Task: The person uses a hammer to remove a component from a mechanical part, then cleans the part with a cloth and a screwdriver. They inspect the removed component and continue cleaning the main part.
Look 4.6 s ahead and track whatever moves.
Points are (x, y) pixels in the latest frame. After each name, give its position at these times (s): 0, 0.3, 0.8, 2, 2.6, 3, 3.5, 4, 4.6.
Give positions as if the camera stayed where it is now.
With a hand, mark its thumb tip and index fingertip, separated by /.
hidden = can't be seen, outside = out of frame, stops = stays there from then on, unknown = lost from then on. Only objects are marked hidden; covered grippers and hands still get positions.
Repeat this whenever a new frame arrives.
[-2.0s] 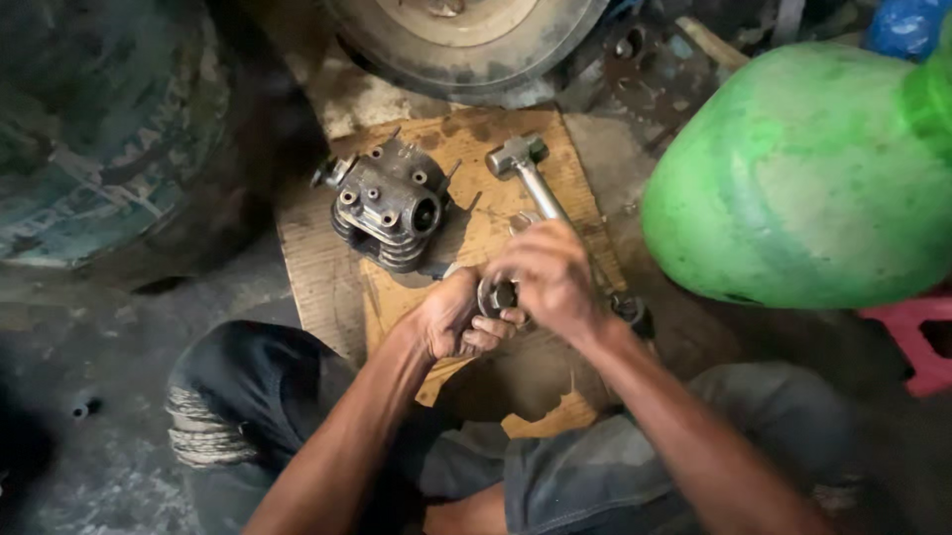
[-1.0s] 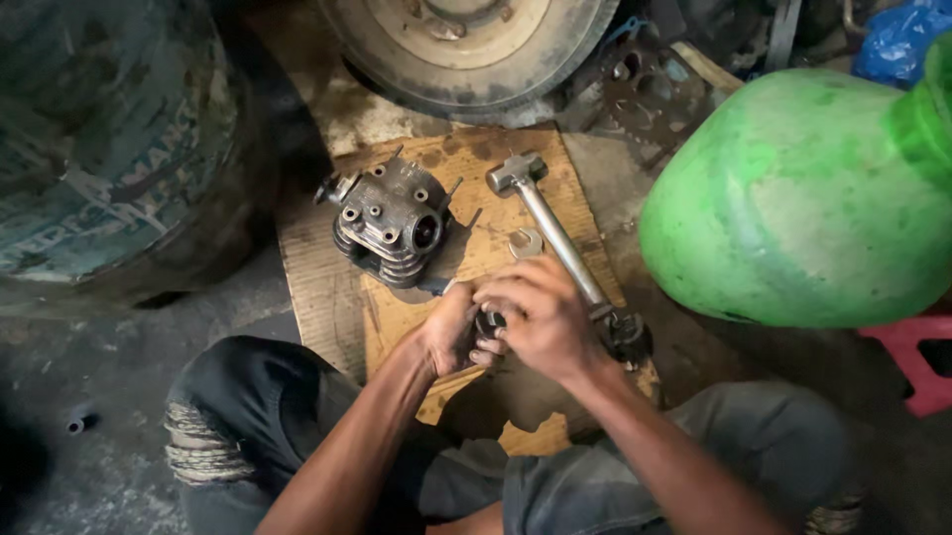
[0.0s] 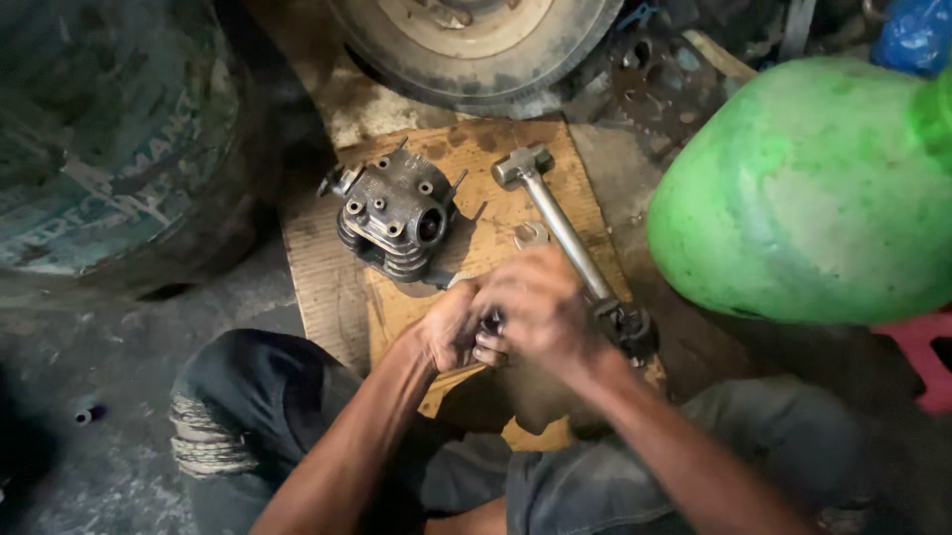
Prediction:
round metal cap with hex head: (492, 320) (498, 313) (491, 323) (487, 303) (489, 301) (494, 304) (495, 305) (493, 297) (498, 308)
small brown piece of emery cloth: hidden hidden hidden (539, 248) (510, 282) (511, 284) (512, 281) (514, 279) hidden
left hand: (500, 279)/(508, 303) (503, 283)/(513, 302) (501, 284)/(505, 308) (489, 260)/(514, 294) (483, 272)/(507, 282) (491, 266)/(509, 273) (494, 261)/(513, 268) (492, 262)/(512, 273) (495, 258)/(511, 276)
right hand: (507, 300)/(486, 291) (507, 299)/(490, 286) (503, 294)/(489, 293) (544, 255)/(538, 243) (514, 286)/(497, 285) (519, 285)/(502, 282) (519, 282)/(496, 283) (524, 272)/(509, 279) (522, 283)/(496, 281)

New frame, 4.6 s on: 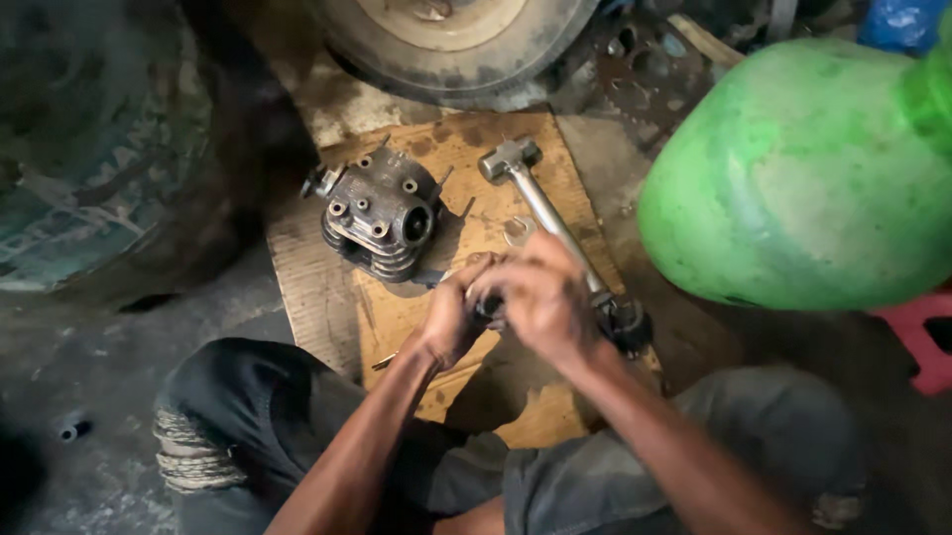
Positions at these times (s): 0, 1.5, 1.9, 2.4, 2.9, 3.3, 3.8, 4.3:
round metal cap with hex head: (488, 305) (473, 293) (473, 296) (479, 294) (486, 301) (491, 307) (483, 307) (478, 305)
left hand: (483, 255)/(500, 272) (470, 275)/(472, 262) (463, 262)/(479, 264) (470, 265)/(493, 277) (459, 249)/(498, 272) (470, 243)/(513, 282) (459, 245)/(512, 273) (439, 236)/(487, 286)
right hand: (510, 280)/(483, 278) (492, 276)/(498, 257) (495, 258)/(506, 251) (490, 266)/(507, 235) (495, 265)/(506, 260) (493, 266)/(506, 256) (491, 262)/(504, 259) (523, 232)/(527, 221)

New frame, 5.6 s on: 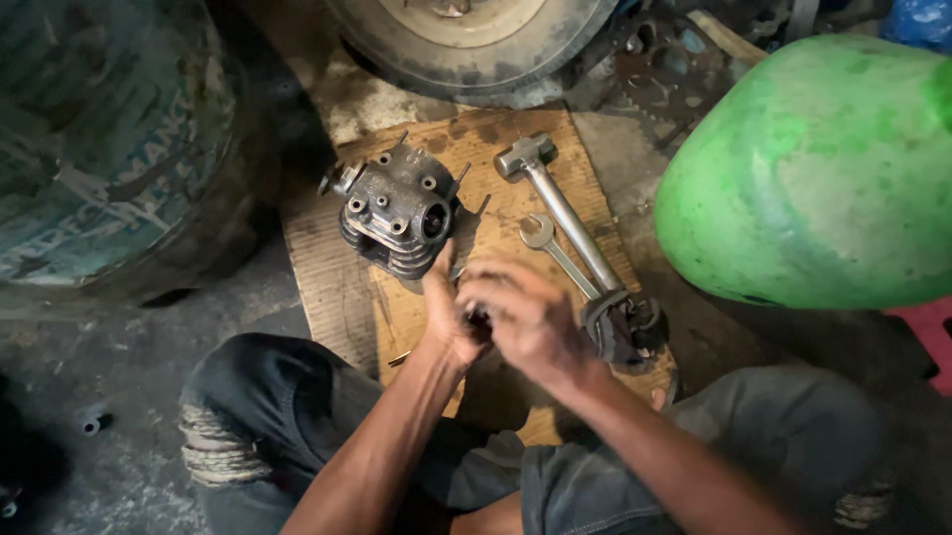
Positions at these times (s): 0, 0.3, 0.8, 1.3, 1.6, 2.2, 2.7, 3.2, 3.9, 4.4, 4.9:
round metal cap with hex head: (476, 317) (475, 322) (481, 310) (473, 304) (478, 305) (478, 311) (478, 300) (480, 296) (477, 299) stops
left hand: (445, 245)/(484, 262) (439, 229)/(476, 264) (442, 232)/(483, 260) (439, 236)/(484, 267) (442, 240)/(489, 263) (450, 253)/(488, 275) (450, 237)/(487, 269) (442, 250)/(484, 276) (483, 267)/(497, 265) (477, 276)/(495, 276) (479, 267)/(492, 264)
right hand: (494, 276)/(473, 274) (502, 287)/(476, 286) (500, 280)/(482, 277) (476, 287)/(474, 275) (487, 280)/(490, 255) (482, 290)/(477, 277) (488, 282)/(479, 270) (531, 242)/(526, 232) (486, 280)/(480, 267) (483, 283)/(485, 268) (487, 273)/(489, 259)

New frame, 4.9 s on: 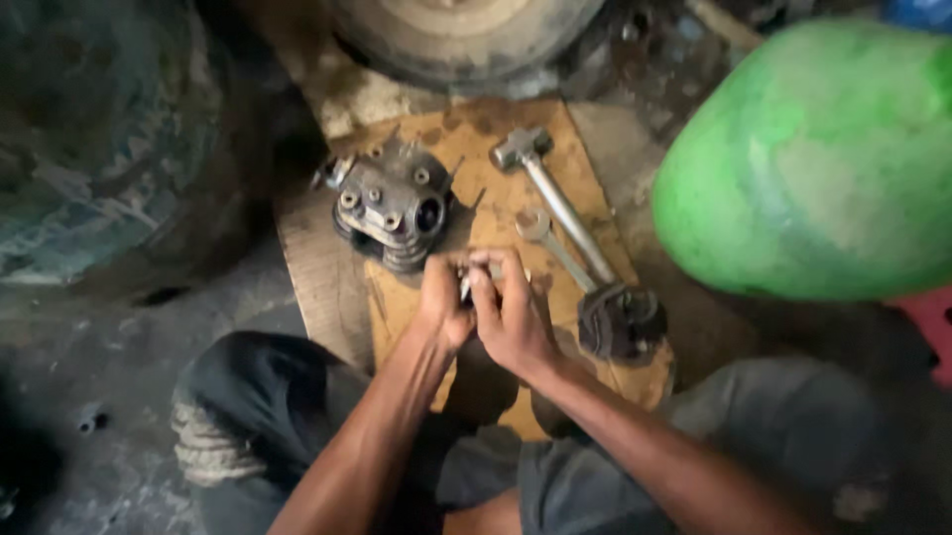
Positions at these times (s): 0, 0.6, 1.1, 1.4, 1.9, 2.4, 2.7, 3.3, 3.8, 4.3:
small brown piece of emery cloth: hidden hidden (482, 257) (475, 258) (456, 269) (519, 222) (451, 271) (465, 258) hidden hidden
left hand: (474, 254)/(487, 251) (467, 255)/(482, 256) (476, 261)/(489, 251) (472, 259)/(487, 254) (472, 251)/(480, 249) (469, 239)/(474, 243) (458, 242)/(473, 249) (433, 221)/(459, 252) (427, 220)/(458, 251) (439, 220)/(468, 253)
right hand: (480, 259)/(483, 245) (472, 267)/(469, 254) (485, 254)/(480, 249) (481, 255)/(476, 251) (462, 271)/(463, 267) (522, 226)/(510, 234) (468, 267)/(462, 259) (481, 249)/(474, 245) (478, 251)/(472, 249) (471, 271)/(467, 261)

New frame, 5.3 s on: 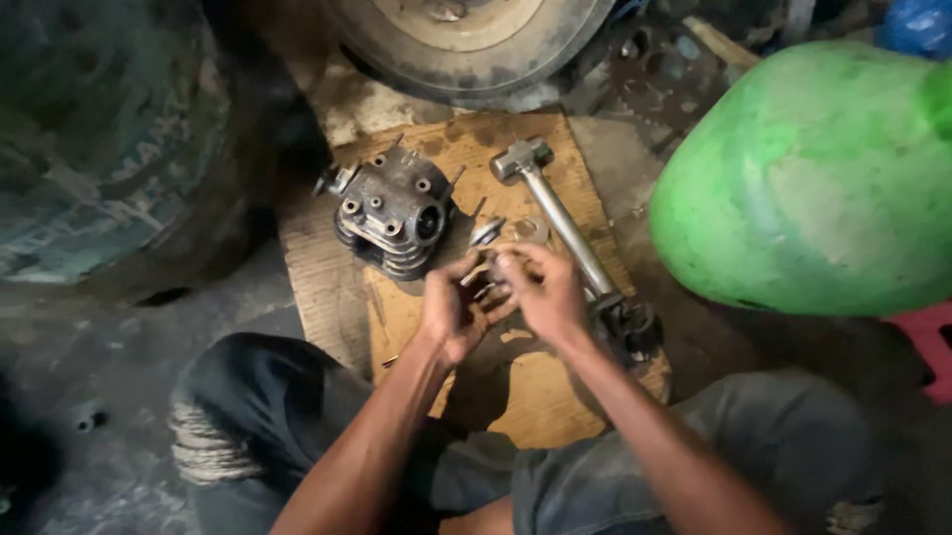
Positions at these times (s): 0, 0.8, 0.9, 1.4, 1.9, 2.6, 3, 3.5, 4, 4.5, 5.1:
round metal cap with hex head: (486, 232) (510, 209) (511, 213) (475, 286) (476, 290) (474, 296) (460, 293) (447, 296) (474, 292) (481, 288) (489, 293)
small brown piece of emery cloth: (495, 269) (524, 269) (528, 269) (550, 269) (496, 292) (499, 280) (522, 250) (542, 269) (562, 289) stops
flat steel blade with a hole: (496, 284) (496, 284) (496, 284) (496, 284) (496, 284) (496, 284) (496, 284) (484, 284) (571, 233) (545, 268) (531, 296)
left hand: (470, 264)/(490, 263) (473, 265)/(474, 259) (462, 257)/(473, 259) (460, 249)/(511, 241) (464, 251)/(508, 241) (471, 257)/(502, 237) (440, 257)/(457, 259) (449, 285)/(453, 258) (470, 297)/(465, 280) (493, 306)/(474, 274) (486, 309)/(480, 279)
right hand: (503, 265)/(498, 255) (495, 223)/(523, 205) (494, 230)/(518, 213) (531, 265)/(527, 251) (495, 279)/(501, 269) (506, 268)/(504, 248) (528, 265)/(528, 251) (516, 296)/(514, 274) (590, 208)/(620, 202) (550, 265)/(562, 243) (527, 304)/(515, 286)

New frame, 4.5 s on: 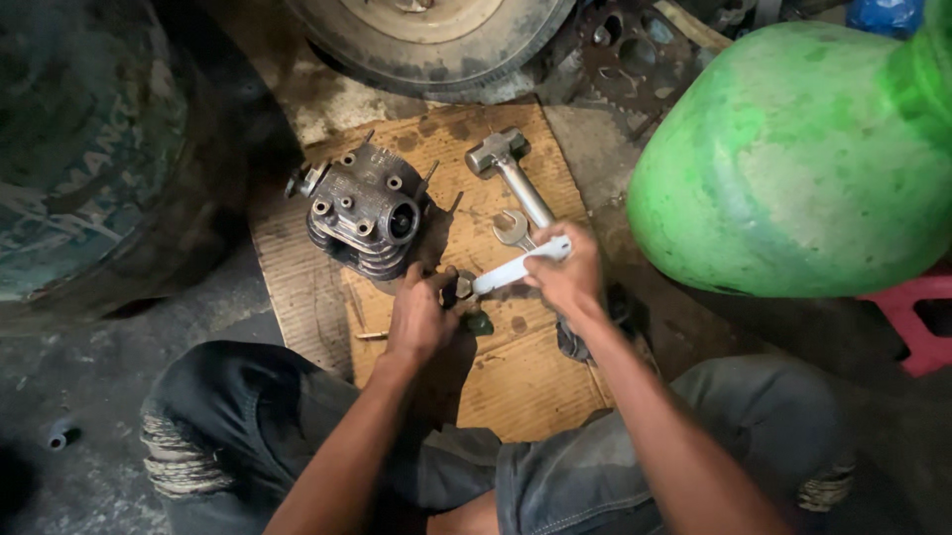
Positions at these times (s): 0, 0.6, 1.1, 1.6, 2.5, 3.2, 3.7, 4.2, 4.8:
flat steel blade with a hole: (521, 266) (507, 295) (484, 300) (478, 282) (482, 298) (483, 302) (483, 302) (512, 275) (486, 303)
left hand: (473, 306)/(452, 274) (465, 309)/(458, 279) (453, 319)/(452, 293) (457, 308)/(450, 279) (457, 334)/(450, 299) (459, 314)/(453, 279) stops
right hand: (528, 262)/(540, 240) (505, 303)/(492, 285) (498, 321)/(486, 300) (501, 312)/(484, 284) (502, 332)/(505, 332) (499, 318)/(488, 307) (497, 314)/(485, 303) (519, 321)/(510, 267) (505, 333)/(489, 305)

